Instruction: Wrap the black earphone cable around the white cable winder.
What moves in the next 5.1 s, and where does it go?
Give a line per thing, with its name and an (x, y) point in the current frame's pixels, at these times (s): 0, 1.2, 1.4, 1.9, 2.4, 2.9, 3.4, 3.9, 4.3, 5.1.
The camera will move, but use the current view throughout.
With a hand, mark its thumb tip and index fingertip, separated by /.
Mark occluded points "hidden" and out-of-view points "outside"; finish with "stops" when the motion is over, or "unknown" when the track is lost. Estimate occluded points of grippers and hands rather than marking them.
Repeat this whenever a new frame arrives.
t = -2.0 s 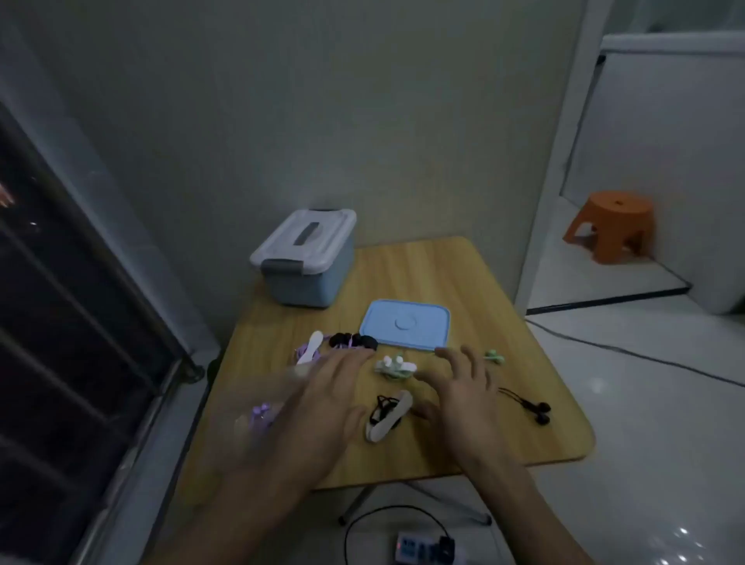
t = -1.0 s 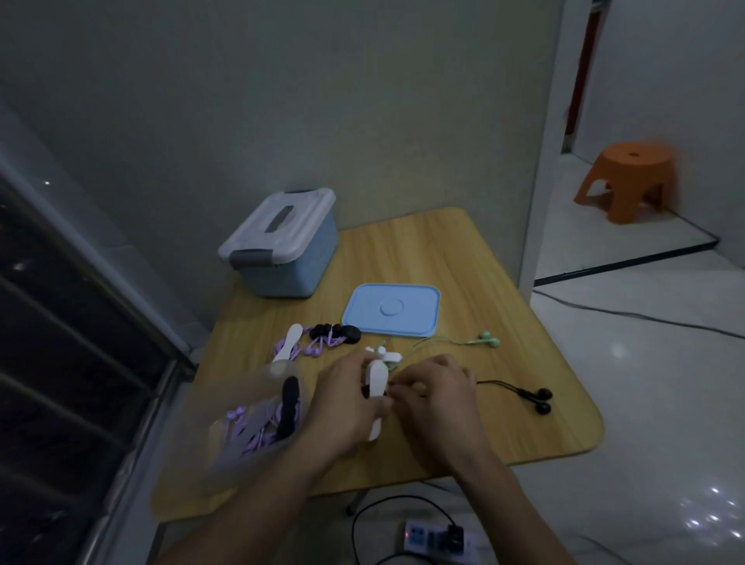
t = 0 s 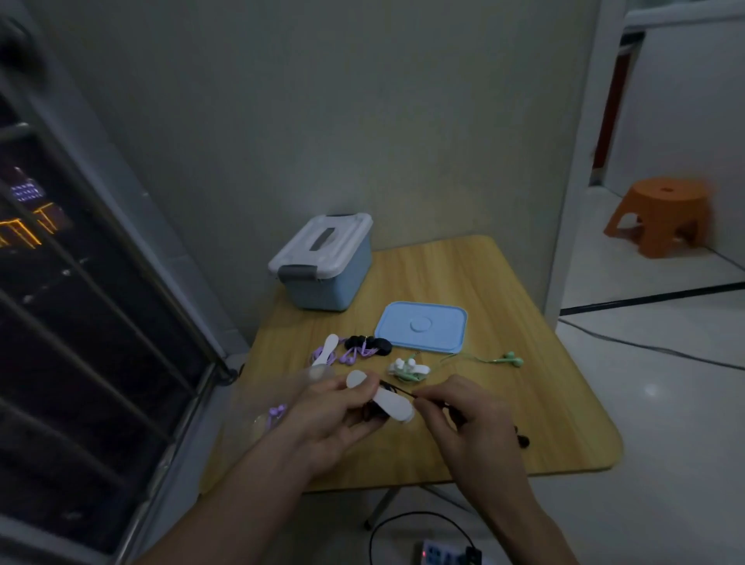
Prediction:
black earphones on white cable winder: (381, 398) (349, 443) (340, 451) (345, 446) (340, 435) (335, 460) (338, 427) (332, 431) (332, 446) (316, 412)
left hand: (382, 383)/(386, 382) (354, 427)/(371, 423) (343, 433)/(354, 428) (331, 420)/(343, 421) (315, 399)/(325, 383) (333, 424)/(320, 399) (325, 449)/(331, 392) (313, 465)/(326, 398) (300, 492)/(320, 426) (290, 442)/(303, 399)
right hand: (417, 402)/(412, 399) (368, 453)/(347, 447) (359, 460)/(337, 455) (347, 473)/(338, 472) (348, 501)/(338, 519) (334, 483)/(329, 496) (338, 428)/(337, 429) (335, 405)/(324, 408) (343, 396)/(327, 399) (325, 455)/(308, 461)

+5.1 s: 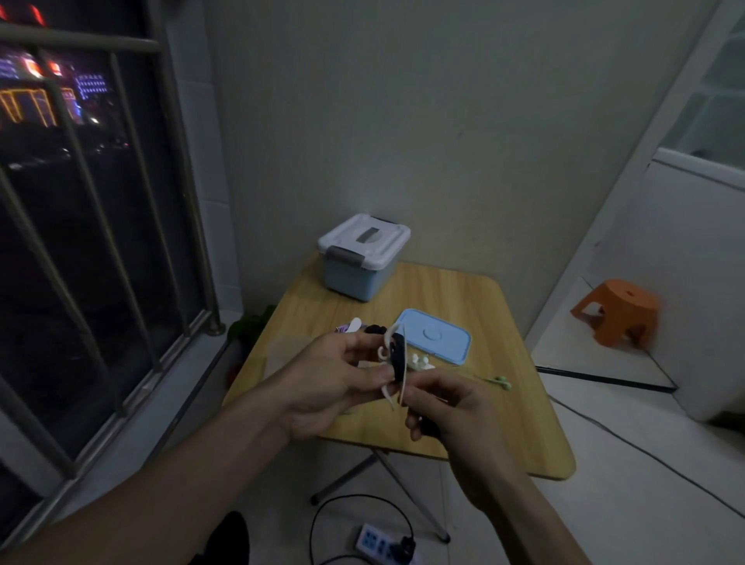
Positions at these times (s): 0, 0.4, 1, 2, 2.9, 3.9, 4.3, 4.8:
black earphones on white cable winder: (396, 363) (393, 368) (397, 363) (410, 357) (389, 354) (309, 342) (302, 355) (297, 363)
left hand: (394, 374)/(405, 348) (392, 376)/(399, 355) (397, 368)/(404, 344) (410, 367)/(407, 337) (389, 372)/(400, 338) (314, 357)/(310, 341) (298, 361)/(293, 355) (291, 358)/(290, 363)
right hand: (405, 393)/(396, 393) (398, 406)/(390, 398) (393, 416)/(390, 406) (406, 409)/(398, 401) (401, 362)/(410, 354) (322, 342)/(326, 342) (308, 360)/(311, 363) (312, 355)/(310, 357)

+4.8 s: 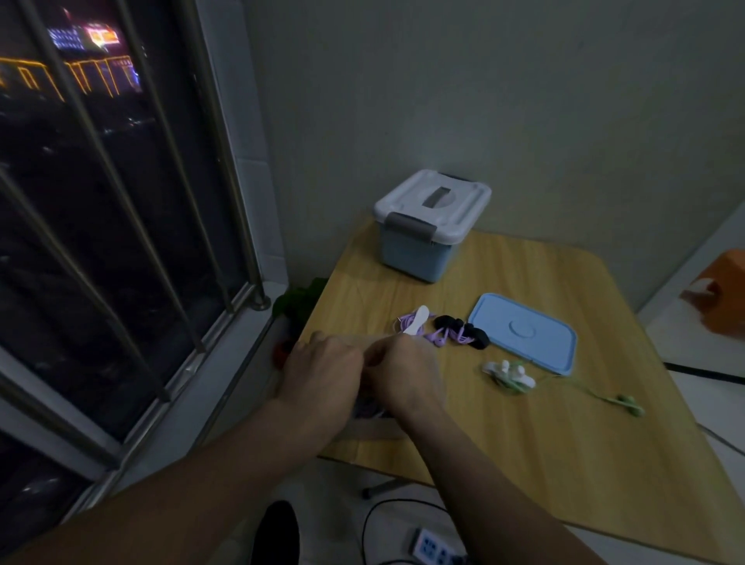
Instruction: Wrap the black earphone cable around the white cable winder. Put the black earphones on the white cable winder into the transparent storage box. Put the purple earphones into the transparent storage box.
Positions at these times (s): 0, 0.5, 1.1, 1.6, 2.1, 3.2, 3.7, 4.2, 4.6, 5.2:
purple earphones on white cable winder: (414, 322) (414, 322) (404, 321) (413, 324) (394, 307) (384, 355) (374, 364) (380, 389) stops
purple earphones on black cable winder: (460, 332) (460, 332) (460, 332) (460, 332) (460, 332) (460, 332) (460, 332) (460, 332) (446, 325) (450, 314)
left hand: (345, 370)/(343, 373) (341, 372)/(341, 357) (336, 370)/(339, 340) (344, 355)/(341, 337) (338, 368)/(338, 337) (356, 347)/(334, 344) (352, 360)/(334, 351) (346, 339)/(341, 356) stops
right hand: (370, 360)/(367, 362) (427, 306)/(420, 306) (408, 322)/(397, 301) (411, 323)/(412, 314) (390, 311)/(402, 313) (388, 352)/(396, 374) (377, 355)/(383, 372) (475, 329)/(464, 308) (452, 332)/(458, 321) (446, 331)/(446, 299)

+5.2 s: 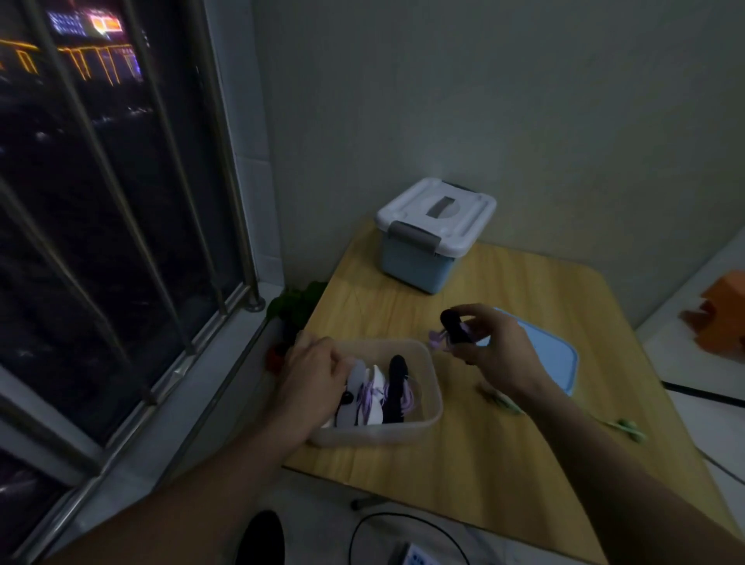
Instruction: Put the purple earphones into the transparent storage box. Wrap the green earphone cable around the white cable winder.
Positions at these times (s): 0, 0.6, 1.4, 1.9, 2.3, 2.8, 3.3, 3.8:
purple earphones on black cable winder: (454, 331) (391, 373) (388, 389) (409, 389) stops
green earphones on white cable winder: (501, 398) (501, 398) (501, 398) (508, 395) (513, 393) (513, 398) (524, 375) (627, 403)
left hand: (350, 352)/(341, 366) (328, 364)/(342, 349) (328, 369)/(339, 350) (350, 363)/(343, 350) (358, 364)/(347, 351) (375, 344)/(372, 320) (543, 372)/(502, 335) (565, 354)/(535, 335)
right hand: (448, 347)/(449, 314) (397, 382)/(388, 340) (411, 372)/(410, 369) (488, 364)/(482, 350) (495, 387)/(500, 370) (490, 384)/(493, 384) (495, 377)/(495, 353) (555, 409)/(558, 367)

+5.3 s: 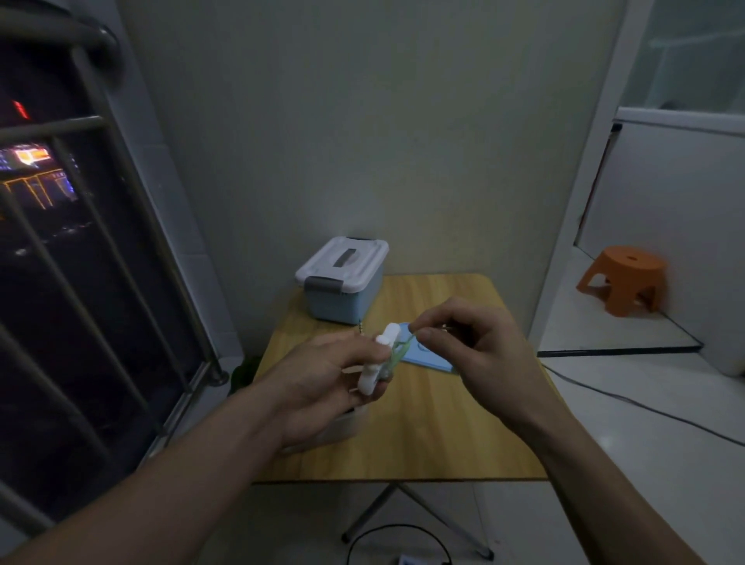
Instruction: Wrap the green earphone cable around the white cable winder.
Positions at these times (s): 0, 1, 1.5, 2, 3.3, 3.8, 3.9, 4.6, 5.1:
green earphones on white cable winder: (384, 355) (401, 367) (406, 375) (406, 369) (385, 351) (377, 347) (377, 347) (392, 380) (393, 428)
left hand: (392, 355)/(399, 349) (397, 354)/(419, 343) (406, 386)/(422, 347) (400, 374)/(417, 341) (387, 352)/(398, 339) (382, 343)/(377, 327) (383, 347)/(372, 325) (409, 390)/(407, 355) (400, 436)/(415, 400)
right hand: (422, 330)/(413, 333) (428, 327)/(417, 332) (425, 333)/(417, 335) (418, 343)/(415, 349) (407, 378)/(400, 382) (403, 384)/(400, 392) (407, 383)/(402, 389) (407, 370)/(403, 370) (394, 409)/(415, 397)

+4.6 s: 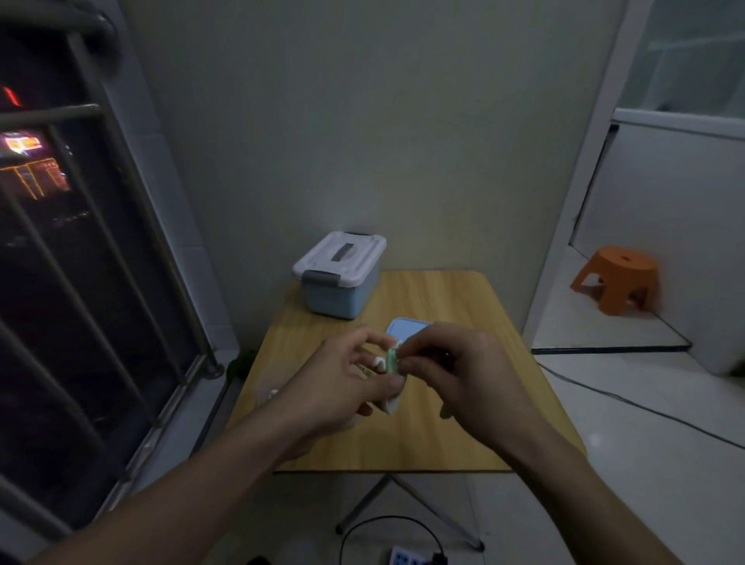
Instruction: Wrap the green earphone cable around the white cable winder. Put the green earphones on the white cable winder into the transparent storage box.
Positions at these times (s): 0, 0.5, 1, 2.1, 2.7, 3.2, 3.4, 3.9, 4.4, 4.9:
green earphones on white cable winder: (390, 370) (390, 417) (400, 417) (346, 374) (289, 351) (294, 376) (296, 377) (292, 382) (276, 397) (276, 397)
light blue plastic lid: (407, 330) (407, 330) (407, 330) (407, 330) (407, 330) (407, 330) (407, 330) (407, 330) (388, 321) (320, 348)
left hand: (406, 381)/(405, 347) (397, 426)/(412, 391) (394, 430)/(408, 394) (351, 372)/(346, 356) (308, 353)/(296, 333) (307, 379)/(292, 371) (308, 384)/(294, 373) (290, 365)/(290, 359) (277, 358)/(271, 330) (261, 354)/(262, 341)
right hand: (404, 362)/(400, 362) (391, 399)/(413, 388) (409, 384)/(410, 381) (380, 394)/(361, 389) (355, 364)/(346, 355) (369, 360)/(362, 354) (376, 356)/(370, 344) (437, 361)/(438, 360) (410, 351)/(411, 345) (351, 308)/(349, 313)

